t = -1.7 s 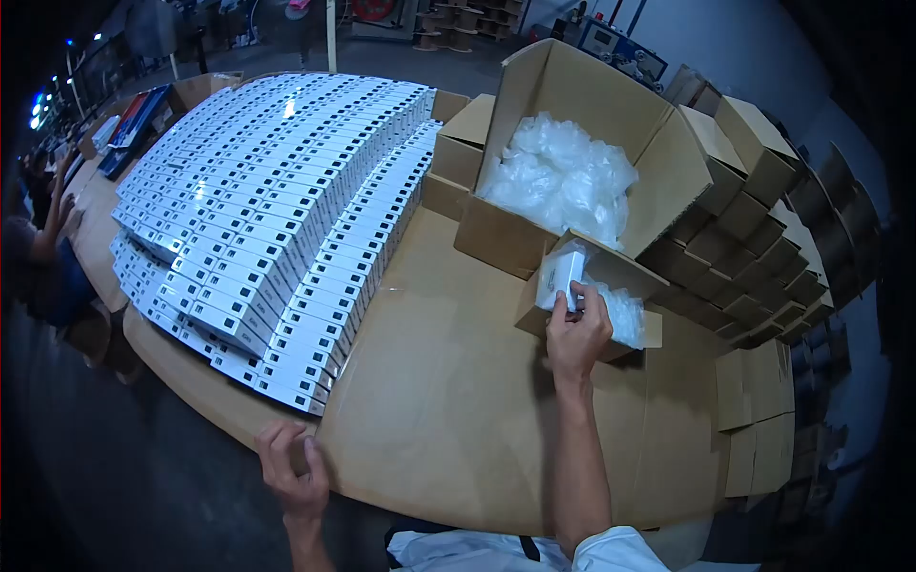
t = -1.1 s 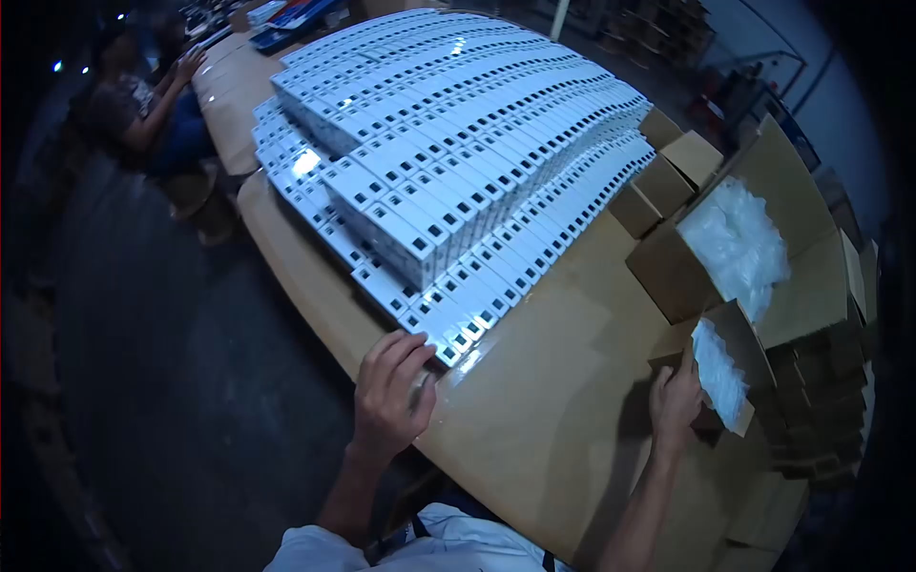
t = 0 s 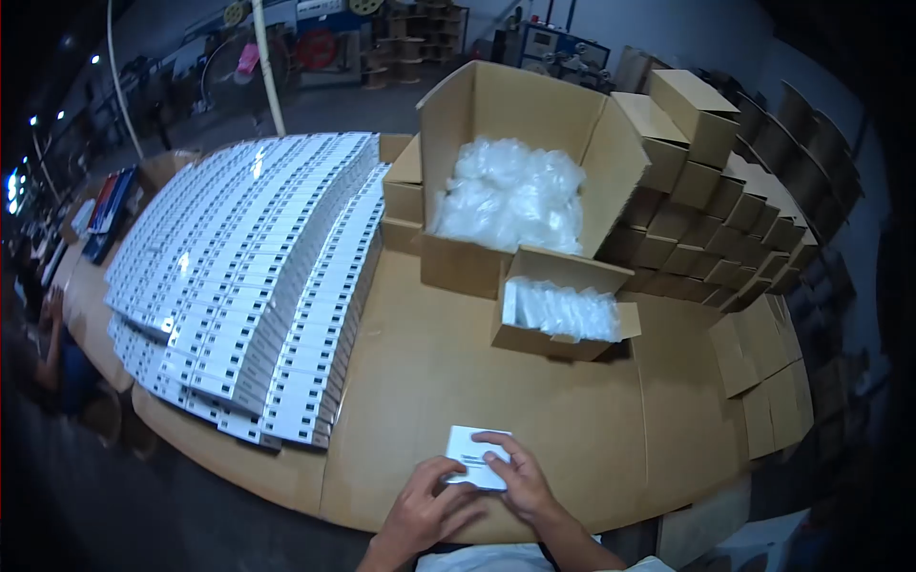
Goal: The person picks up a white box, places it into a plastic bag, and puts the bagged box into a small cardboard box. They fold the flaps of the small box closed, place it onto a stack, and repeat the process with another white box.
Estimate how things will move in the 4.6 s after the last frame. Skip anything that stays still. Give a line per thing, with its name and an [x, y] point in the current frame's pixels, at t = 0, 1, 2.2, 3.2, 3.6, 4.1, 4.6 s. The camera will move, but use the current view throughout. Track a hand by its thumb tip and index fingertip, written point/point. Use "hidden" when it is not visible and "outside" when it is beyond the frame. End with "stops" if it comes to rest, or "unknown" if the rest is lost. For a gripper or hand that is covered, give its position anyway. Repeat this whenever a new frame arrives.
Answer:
white square box with logo: [478, 456] [594, 238] [591, 437] [579, 438] [575, 450] [586, 450] [636, 383]
clear plastic bag: hidden [494, 125] [552, 466] [556, 459] [547, 462] [549, 433] [562, 450]
left hand: [479, 504]/[475, 486] [490, 119]/[482, 114] [537, 460]/[532, 455] [563, 451]/[562, 439] [543, 415]/[536, 406] [564, 461]/[540, 415] [559, 476]/[547, 439]
right hand: [485, 455]/[473, 437] [586, 267]/[581, 241] [566, 473]/[569, 459] [559, 465]/[565, 457] [565, 474]/[565, 471] [572, 459]/[563, 462] [653, 405]/[672, 368]

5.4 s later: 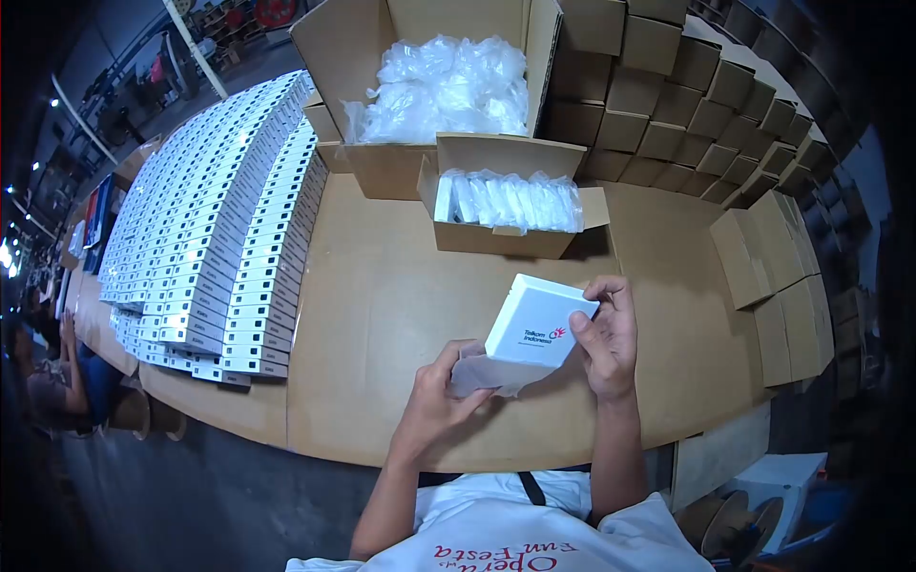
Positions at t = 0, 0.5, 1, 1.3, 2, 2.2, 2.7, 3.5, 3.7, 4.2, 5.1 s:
white square box with logo: [541, 325] [533, 325] [499, 325] [495, 333] [510, 321] [509, 326] [518, 336] [515, 385] [514, 377] [524, 353] [518, 355]
clear plastic bag: [494, 373] [501, 374] [492, 374] [490, 384] [501, 355] [500, 352] [509, 344] [512, 383] [510, 376] [519, 355] [516, 355]
left hand: [494, 387]/[481, 348] [497, 386]/[485, 350] [490, 379]/[478, 344] [453, 351]/[467, 338] [458, 327]/[465, 307] [455, 330]/[461, 305] [467, 331]/[472, 299] [477, 366]/[485, 337] [471, 374]/[484, 347] [481, 342]/[478, 340] [473, 330]/[481, 329]
right hand: [575, 316]/[587, 290] [552, 310]/[559, 288] [521, 303]/[526, 291] [527, 321]/[530, 296] [550, 337]/[550, 322] [547, 340]/[553, 327] [556, 330]/[557, 321] [509, 428]/[523, 385] [515, 407]/[525, 373] [532, 370]/[553, 338] [551, 357]/[546, 337]

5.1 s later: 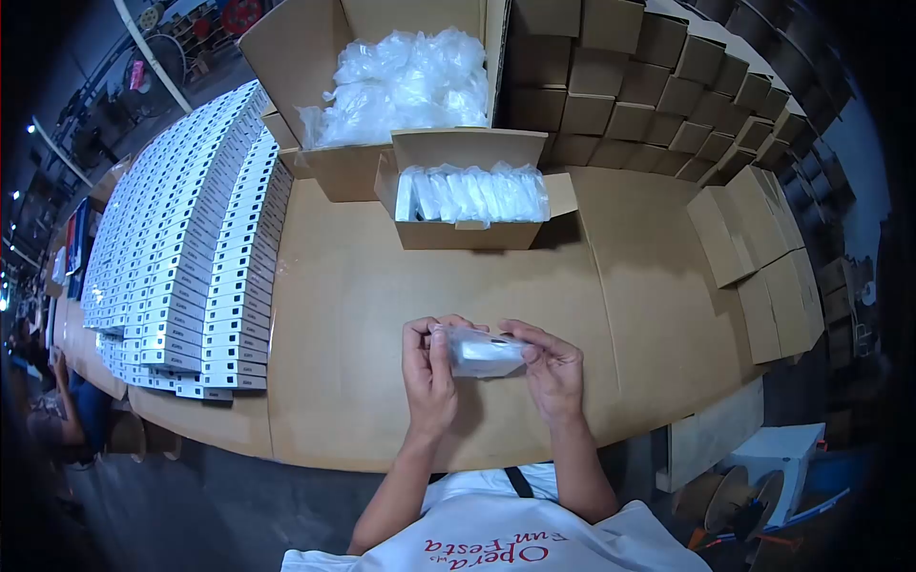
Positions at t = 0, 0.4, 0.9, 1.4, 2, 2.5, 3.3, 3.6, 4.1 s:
white square box with logo: [485, 353] [487, 351] [462, 348] [463, 355] [464, 353] [425, 197] [403, 175] [407, 176] [409, 190]
clear plastic bag: [484, 353] [480, 348] [462, 345] [461, 349] [461, 356] [421, 193] [403, 169] [409, 171] [410, 187]
left hand: [437, 331]/[446, 329] [469, 351]/[451, 312] [427, 332]/[441, 334] [423, 332]/[442, 340] [451, 365]/[451, 342] [374, 284]/[360, 251] [384, 240]/[387, 204] [341, 239]/[335, 213] [374, 244]/[366, 229]
right hand: [520, 353]/[514, 333] [494, 367]/[498, 342] [532, 337]/[530, 324] [479, 369]/[471, 343] [486, 356]/[485, 334] [454, 219]/[463, 201] [399, 201]/[405, 172] [396, 210]/[409, 177] [400, 267]/[412, 203]

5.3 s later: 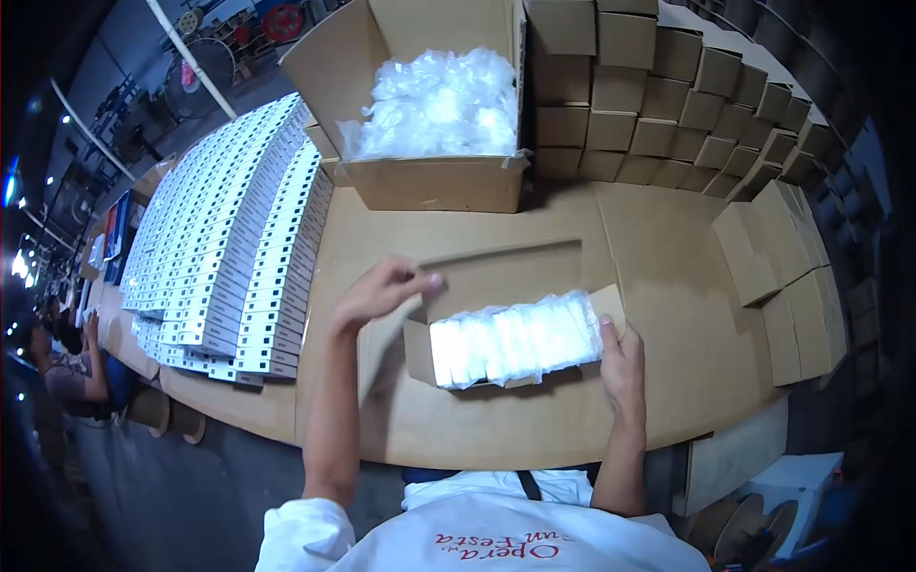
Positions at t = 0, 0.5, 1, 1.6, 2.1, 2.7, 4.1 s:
white box in plastic wrap: [442, 353] [435, 344] [455, 316] hidden hidden hidden hidden
white square box with logo: [458, 350] [451, 342] [469, 316] [482, 307] [481, 307] [476, 308] hidden
clear plastic bag: [459, 347] [452, 339] [470, 314] [483, 305] [483, 305] [478, 306] hidden
small cardboard box: [512, 339] [511, 341] [511, 318] [518, 309] [516, 310] [513, 312] [501, 310]
left hand: [431, 287]/[429, 289] [431, 346]/[428, 298] [491, 366]/[428, 268] [499, 349]/[465, 244] [506, 332]/[456, 239] [501, 376]/[506, 360] [457, 295]/[447, 255]
right hand: [604, 317]/[598, 322] [560, 396]/[592, 330] [536, 366]/[589, 276] [536, 320]/[592, 257] [530, 361]/[577, 277] [537, 360]/[581, 272] [500, 332]/[593, 250]

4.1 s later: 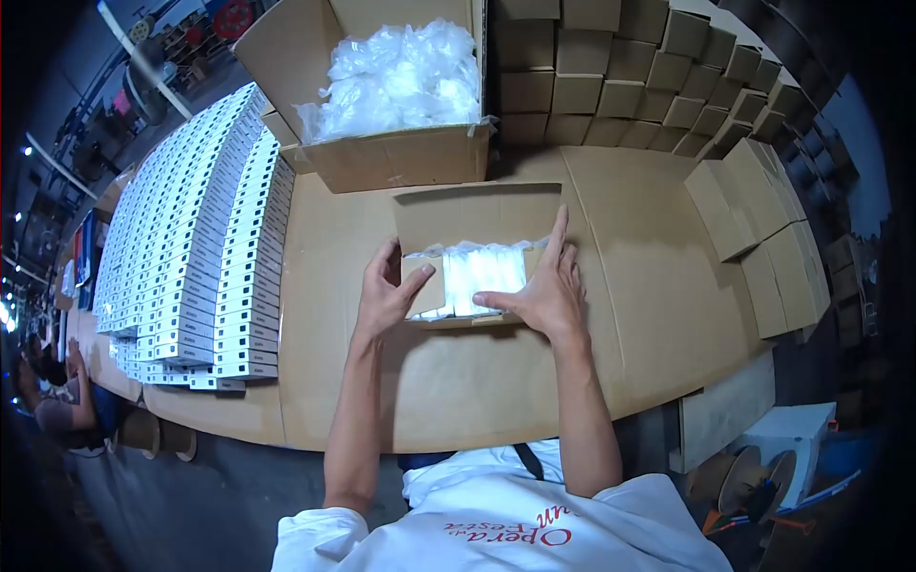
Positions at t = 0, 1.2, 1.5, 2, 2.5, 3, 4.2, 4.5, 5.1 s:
small cardboard box: [479, 280] [484, 281] [484, 280] [482, 283] [482, 283] [481, 283] [566, 297] [727, 313] [759, 300]
left hand: [433, 270]/[418, 229] [426, 313]/[430, 307] [425, 312]/[430, 307] [447, 333]/[450, 313] [460, 329]/[463, 312] [474, 327]/[469, 328] [522, 282]/[518, 263] [687, 324]/[703, 294] [737, 344]/[759, 303]
right hand: [481, 304]/[569, 212] [555, 300]/[560, 291] [555, 298]/[562, 290] [541, 316]/[541, 299] [503, 331]/[506, 313] [502, 320]/[508, 324] [582, 340]/[603, 300] [727, 355]/[750, 342] [756, 349]/[774, 349]

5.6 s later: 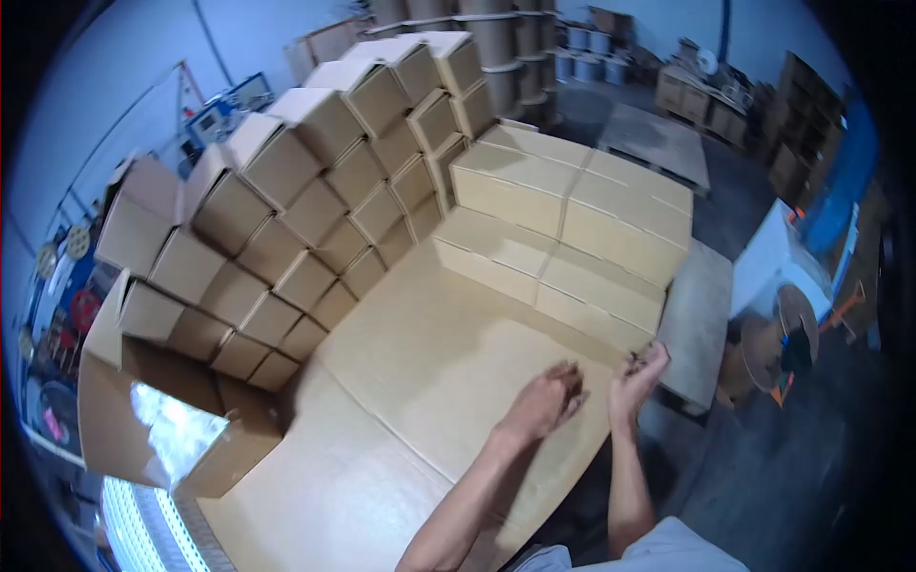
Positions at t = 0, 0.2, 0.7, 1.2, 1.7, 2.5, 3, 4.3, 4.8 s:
small cardboard box: [140, 216] [140, 216] [131, 218] [114, 201] [260, 516] [310, 561] [280, 498] [234, 506] [234, 506]
left hand: [582, 398]/[581, 379] [522, 429]/[516, 415] [105, 205]/[79, 223] [71, 213]/[88, 207] [204, 549]/[209, 526] outside/[256, 565] [239, 528]/[261, 516] outside outside
right hand: [630, 358]/[651, 343] [576, 380]/[583, 363] [172, 253]/[170, 209] [120, 234]/[119, 163] [296, 520]/[293, 456] [347, 553]/[336, 519] [308, 465]/[326, 461] outside/[328, 558] outside

